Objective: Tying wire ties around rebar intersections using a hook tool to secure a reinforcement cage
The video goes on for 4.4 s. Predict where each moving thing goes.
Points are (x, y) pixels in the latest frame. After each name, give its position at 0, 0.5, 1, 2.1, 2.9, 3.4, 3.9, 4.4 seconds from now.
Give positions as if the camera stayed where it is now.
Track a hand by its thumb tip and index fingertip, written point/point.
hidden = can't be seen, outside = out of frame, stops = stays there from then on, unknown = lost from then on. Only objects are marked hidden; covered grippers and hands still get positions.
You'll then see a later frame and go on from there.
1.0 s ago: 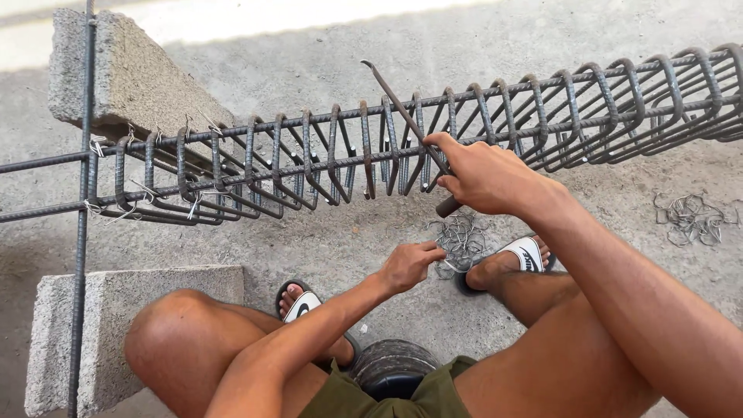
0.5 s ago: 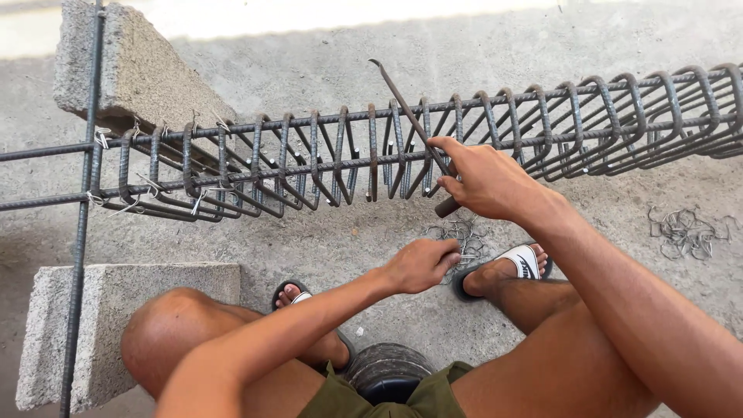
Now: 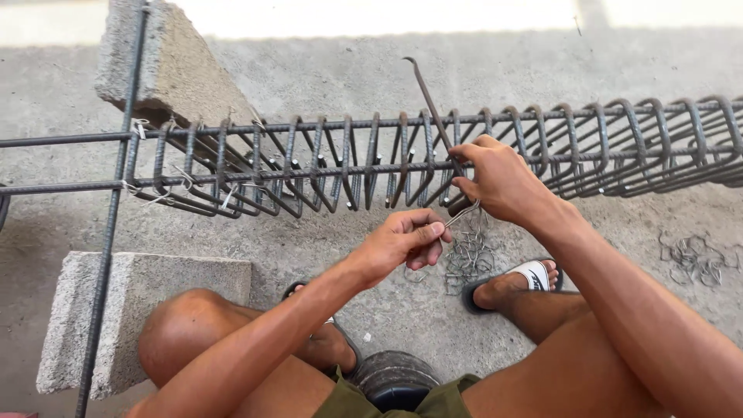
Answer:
short piece of steel tie wire: (460, 216) (422, 156) (431, 176) (436, 175) (442, 196) (450, 201) (451, 212) (458, 216)
rusty T-handled hook tool: (443, 134) (448, 119) stops
left hand: (439, 225)/(444, 236) (409, 174)/(421, 181) (439, 189)/(432, 192) (424, 160)/(427, 189) (435, 183)/(430, 209) (438, 188)/(432, 209) (439, 206)/(429, 228) (450, 205)/(449, 236)
right hand: (458, 183)/(453, 155) (455, 155)/(447, 146) (436, 162)/(426, 172) (452, 191)/(453, 207) (453, 212)/(457, 217) (461, 195)/(449, 233) (458, 212)/(473, 247) (469, 215)/(464, 247)

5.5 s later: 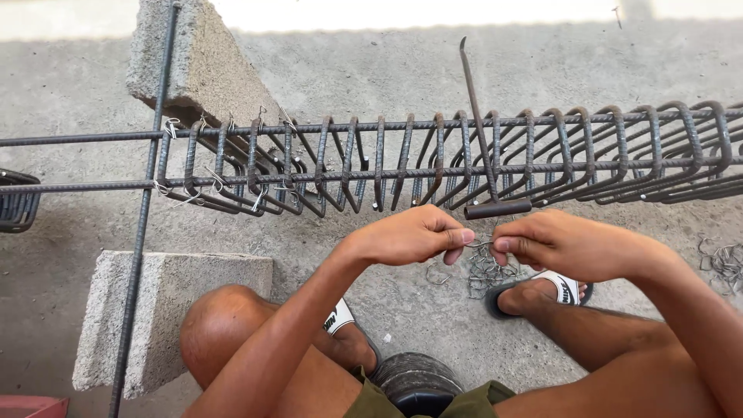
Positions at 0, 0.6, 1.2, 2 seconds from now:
short piece of steel tie wire: (482, 243) (467, 248) (455, 226) (470, 203)
left hand: (473, 233)/(442, 265) (454, 252)/(428, 274) (453, 216)/(435, 252) (457, 213)/(466, 203)
right hand: (500, 247)/(517, 270) (480, 243)/(513, 272) (462, 229)/(487, 237) (496, 215)/(493, 232)

